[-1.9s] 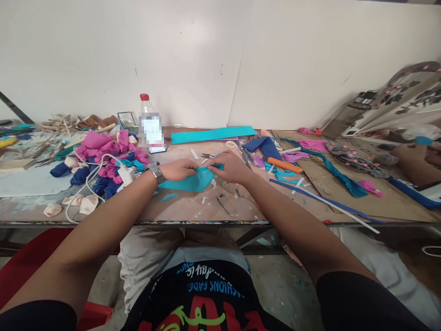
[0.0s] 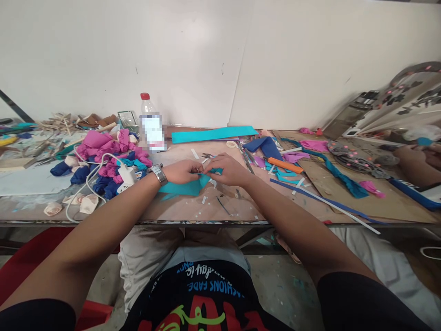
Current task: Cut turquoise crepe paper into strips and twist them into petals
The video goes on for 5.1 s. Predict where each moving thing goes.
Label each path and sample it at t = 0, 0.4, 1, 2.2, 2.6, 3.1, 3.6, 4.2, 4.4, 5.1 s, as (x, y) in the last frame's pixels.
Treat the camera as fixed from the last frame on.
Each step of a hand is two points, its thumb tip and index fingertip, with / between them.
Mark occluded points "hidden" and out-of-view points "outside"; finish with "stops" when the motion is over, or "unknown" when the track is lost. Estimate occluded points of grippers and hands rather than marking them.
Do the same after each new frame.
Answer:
turquoise crepe paper strip: (195, 187) (193, 185) (194, 184) (196, 182) (196, 182) (195, 182) (194, 182) (197, 176) (200, 174) (203, 174)
left hand: (200, 178)/(202, 178) (206, 173)/(201, 178) (206, 174)/(201, 177) (200, 174)/(197, 177) (202, 174)/(200, 177) (206, 170)/(204, 175) (206, 171)/(201, 175) (206, 167)/(204, 171) (205, 166)/(205, 168) (206, 166)/(205, 167)
right hand: (208, 174)/(204, 175) (208, 172)/(205, 173) (207, 172)/(205, 173) (208, 169)/(207, 168) (208, 169)/(206, 169) (208, 170)/(205, 171) (207, 171)/(205, 171) (207, 168)/(206, 168) stops

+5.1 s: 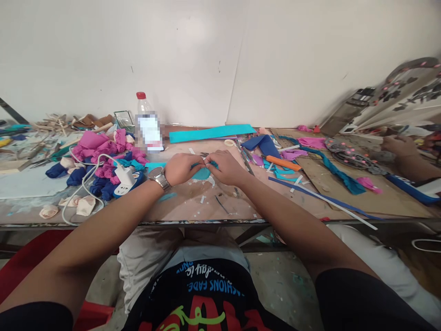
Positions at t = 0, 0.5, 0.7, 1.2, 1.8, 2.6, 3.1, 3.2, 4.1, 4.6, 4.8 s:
turquoise crepe paper strip: (201, 174) (201, 174) (202, 174) (202, 175) (200, 174) (199, 180) (196, 181) (195, 181) (190, 186) stops
left hand: (204, 166)/(204, 167) (202, 166)/(202, 167) (202, 167)/(202, 167) (203, 169)/(201, 170) (204, 166)/(201, 170) (204, 172)/(198, 177) (204, 173)/(195, 178) (204, 173)/(193, 178) (204, 177)/(190, 177) (203, 175)/(195, 179) (201, 176)/(202, 179)

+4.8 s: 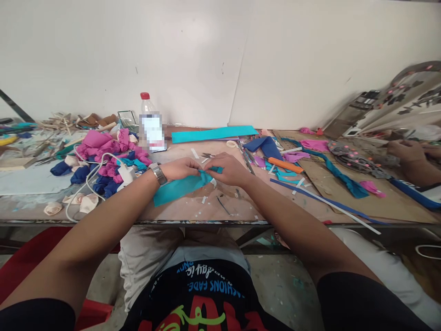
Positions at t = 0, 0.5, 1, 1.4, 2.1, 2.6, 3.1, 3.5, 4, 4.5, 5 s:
turquoise crepe paper strip: (192, 185) (191, 184) (191, 184) (194, 182) (204, 174) stops
left hand: (203, 176)/(204, 179) (200, 174)/(206, 177) (207, 172)/(199, 178) (205, 170)/(199, 178) (204, 169)/(200, 169) (204, 169)/(202, 170) (205, 171)/(203, 173) (205, 169)/(203, 172) (204, 167)/(199, 174) (202, 171)/(202, 172) (204, 172)/(203, 174)

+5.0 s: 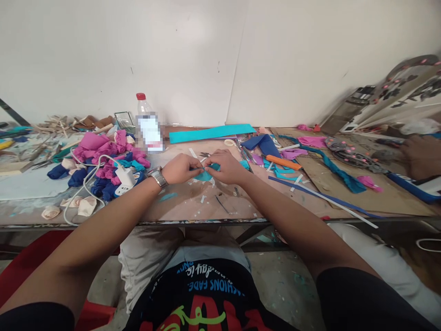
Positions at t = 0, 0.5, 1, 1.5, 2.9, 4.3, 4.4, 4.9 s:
turquoise crepe paper strip: (203, 176) (193, 179) (191, 183) (190, 183) (205, 175) (204, 177) (203, 177) (196, 182)
left hand: (203, 172)/(201, 174) (194, 173)/(200, 177) (201, 178)/(203, 182) (200, 176)/(203, 181) (202, 168)/(200, 171) (203, 173)/(197, 177) (202, 175)/(194, 179) (203, 177)/(189, 179)

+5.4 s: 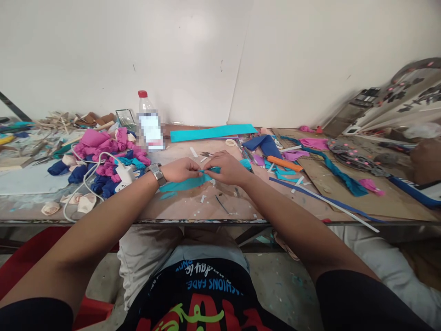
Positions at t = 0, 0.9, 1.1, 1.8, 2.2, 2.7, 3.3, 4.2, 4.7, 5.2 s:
turquoise crepe paper strip: (194, 182) (191, 180) (192, 179) (205, 175) (204, 175) (202, 175) (201, 177) (204, 176) (200, 179) (196, 180)

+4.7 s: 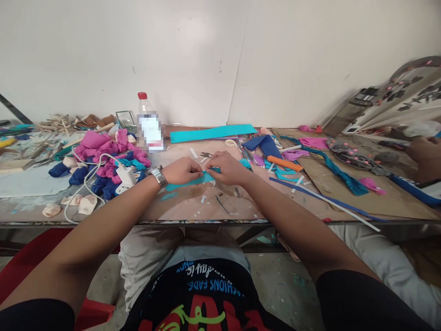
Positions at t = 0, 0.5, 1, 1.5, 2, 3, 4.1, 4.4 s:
turquoise crepe paper strip: (200, 179) (197, 180) (192, 180) (193, 177) (193, 178) (205, 173) stops
left hand: (203, 175)/(194, 180) (203, 176)/(200, 182) (198, 173)/(203, 176) (204, 171)/(204, 174) (204, 171)/(204, 173) stops

